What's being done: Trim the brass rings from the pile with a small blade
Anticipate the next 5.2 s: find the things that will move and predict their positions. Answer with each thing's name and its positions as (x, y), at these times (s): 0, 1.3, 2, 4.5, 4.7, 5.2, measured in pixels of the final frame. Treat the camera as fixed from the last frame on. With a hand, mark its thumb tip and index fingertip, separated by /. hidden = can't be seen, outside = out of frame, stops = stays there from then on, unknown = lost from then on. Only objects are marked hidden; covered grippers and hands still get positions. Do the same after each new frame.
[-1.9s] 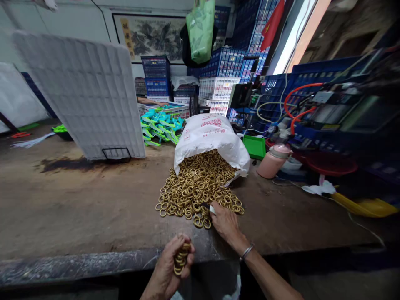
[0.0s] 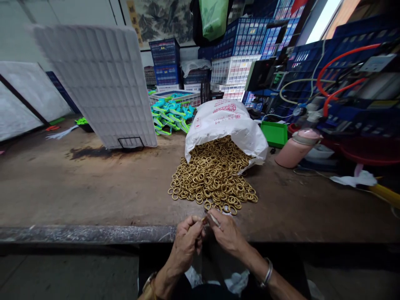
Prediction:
small blade with white-wrapped handle: (213, 219) (206, 198) (216, 207) (204, 200) (209, 198) (220, 213)
bunch of brass rings: hidden (190, 241) (191, 222) hidden hidden hidden
brass ring: hidden hidden hidden hidden (204, 205) (208, 222)
left hand: (202, 219)/(202, 228) (196, 222)/(196, 229) (204, 214)/(206, 216) (219, 261)/(217, 259) (221, 254)/(223, 256) (208, 219)/(211, 226)
right hand: (210, 220)/(209, 225) (215, 201)/(209, 198) (204, 211)/(208, 221) (212, 204)/(208, 198) (212, 203)/(209, 201) (210, 217)/(212, 223)

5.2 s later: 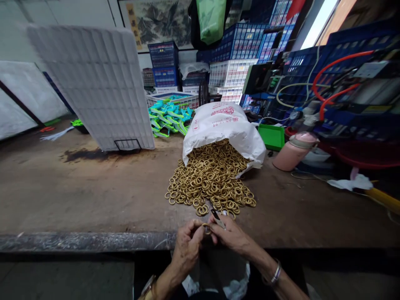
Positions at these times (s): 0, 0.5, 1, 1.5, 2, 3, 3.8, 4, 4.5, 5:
small blade with white-wrapped handle: (218, 219) (215, 222) (208, 231) (206, 225) (197, 212) (210, 210) (207, 219) (203, 221) (196, 221) (199, 221)
brass ring: (206, 228) (205, 233) (201, 230) (201, 234) (190, 236) hidden hidden hidden hidden hidden
brass ring: hidden hidden hidden hidden hidden (200, 214) (200, 219) (197, 223) hidden hidden
left hand: (206, 225)/(210, 232) (205, 229)/(208, 242) (200, 228)/(202, 237) (204, 236)/(203, 247) (189, 229)/(192, 229) (202, 216)/(202, 220) (196, 215)/(196, 221) (197, 215)/(195, 221) (191, 219)/(191, 227) (184, 217)/(187, 225)
right hand: (208, 223)/(210, 230) (205, 223)/(208, 230) (214, 239)/(205, 237) (217, 233)/(209, 229) (203, 215)/(199, 209) (202, 209)/(205, 216) (208, 221)/(203, 222) (210, 228)/(202, 224) (207, 225)/(200, 219) unknown

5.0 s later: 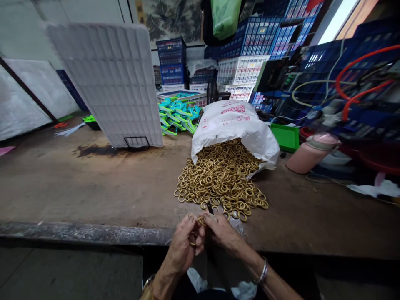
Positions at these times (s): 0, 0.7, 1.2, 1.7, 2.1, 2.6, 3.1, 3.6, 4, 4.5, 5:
small blade with white-wrapped handle: (209, 220) (214, 221) (214, 216) (215, 222) (215, 221) (209, 229) (218, 216) (213, 207) (212, 209) (222, 210) (214, 220)
bunch of brass rings: (193, 239) (193, 243) (194, 245) (195, 248) hidden hidden hidden (191, 242) (190, 242) (195, 240) (192, 232)
brass ring: (201, 221) (201, 227) (200, 227) (203, 227) (204, 228) (202, 228) (205, 234) hidden hidden hidden hidden
brass ring: hidden hidden hidden hidden hidden hidden hidden (205, 207) (205, 207) (211, 220) (204, 223)
left hand: (196, 215)/(199, 223) (199, 220)/(200, 224) (198, 220)/(198, 223) (201, 224)/(201, 230) (204, 226)/(205, 233) (205, 226)/(202, 234) (203, 231)/(204, 240) (194, 225)/(196, 231) (195, 223)/(194, 230) (198, 219)/(202, 225) (203, 223)/(204, 228)

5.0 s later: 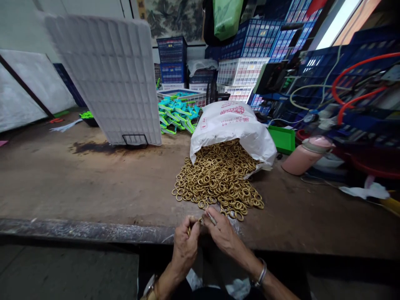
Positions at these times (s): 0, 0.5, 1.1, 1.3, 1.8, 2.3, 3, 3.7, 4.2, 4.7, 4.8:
small blade with white-wrapped handle: (211, 218) (211, 218) (204, 225) (207, 215) (199, 204) (211, 209) (210, 216) (202, 225) (205, 204) stops
bunch of brass rings: (189, 231) hidden hidden hidden (184, 242) (189, 236) (196, 240) (193, 240) (188, 243) stops
brass ring: hidden hidden hidden hidden hidden (201, 211) (200, 221) (197, 225) hidden hidden hidden
left hand: (200, 222)/(201, 227) (201, 220)/(200, 230) (200, 222)/(199, 230) (198, 226)/(197, 235) (187, 223)/(190, 226) (192, 217)/(193, 217) (200, 220)/(201, 229) (196, 221)/(198, 229) (191, 222)/(193, 231) (191, 226)/(191, 224) (191, 225)/(192, 223)
right hand: (204, 214)/(206, 223) (205, 216)/(205, 223) (211, 230)/(203, 228) (214, 221)/(209, 220) (202, 206)/(201, 200) (204, 207)/(203, 209) (202, 217)/(205, 222) (207, 232)/(201, 229) (210, 208)/(209, 206) (209, 208)/(206, 203) (209, 210)/(205, 206)

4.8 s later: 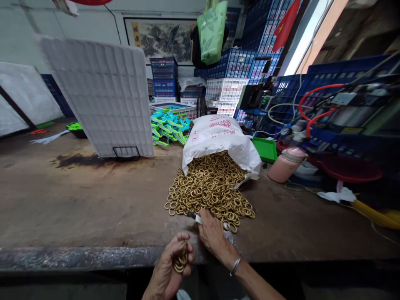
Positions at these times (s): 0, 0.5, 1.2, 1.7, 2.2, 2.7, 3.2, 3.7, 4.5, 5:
small blade with white-wrapped handle: (196, 217) (201, 236) (210, 230) (205, 237) (202, 238) (205, 234) (215, 228) (214, 227) (210, 230) (205, 244)
bunch of brass rings: (181, 261) (187, 269) hidden hidden hidden hidden (189, 258) (189, 250) hidden hidden
brass ring: hidden (196, 242) (200, 239) (199, 237) (198, 240) (206, 242) hidden hidden hidden hidden
brass ring: hidden hidden hidden hidden hidden hidden hidden (205, 237) (200, 243) (198, 244)
left hand: (184, 242)/(186, 239) (192, 239)/(193, 246) (201, 237)/(199, 249) (202, 233)/(201, 244) (201, 233)/(199, 244) (202, 243)/(204, 256) (190, 235)/(194, 242) (200, 243)/(203, 240) (200, 243)/(201, 253) (198, 240)/(197, 250)
right hand: (203, 224)/(199, 219) (197, 237)/(195, 243) (202, 232)/(203, 238) (209, 242)/(205, 244) (211, 247)/(203, 244) (212, 237)/(206, 235) (219, 231)/(216, 222) (206, 232)/(206, 233) (201, 232)/(204, 243) (211, 252)/(201, 249)

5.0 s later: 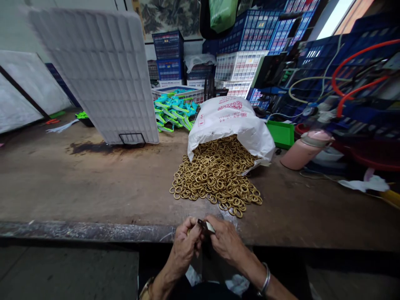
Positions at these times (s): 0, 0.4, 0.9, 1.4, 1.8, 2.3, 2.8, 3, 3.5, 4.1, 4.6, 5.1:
small blade with white-wrapped handle: (208, 226) (207, 228) (243, 213) (240, 213) (224, 239) (214, 248) (216, 242) (217, 241) (214, 243) (213, 239) (235, 213) (232, 208)
brass ring: hidden hidden hidden hidden (215, 239) (205, 252) (203, 251) (204, 250) (207, 241) (207, 238) (216, 244) (207, 242)
left hand: (200, 222)/(199, 231) (203, 228)/(201, 239) (219, 257)/(215, 269) unknown
right hand: (214, 233)/(203, 230) (217, 233)/(208, 230) (245, 215)/(244, 212) (244, 217)/(242, 214) (225, 240)/(220, 238) (209, 249)/(209, 249) (205, 243)/(208, 253) (207, 242)/(210, 251) (221, 253)/(213, 251) (221, 246)/(212, 244) (240, 219)/(235, 215) (237, 212)/(233, 209)

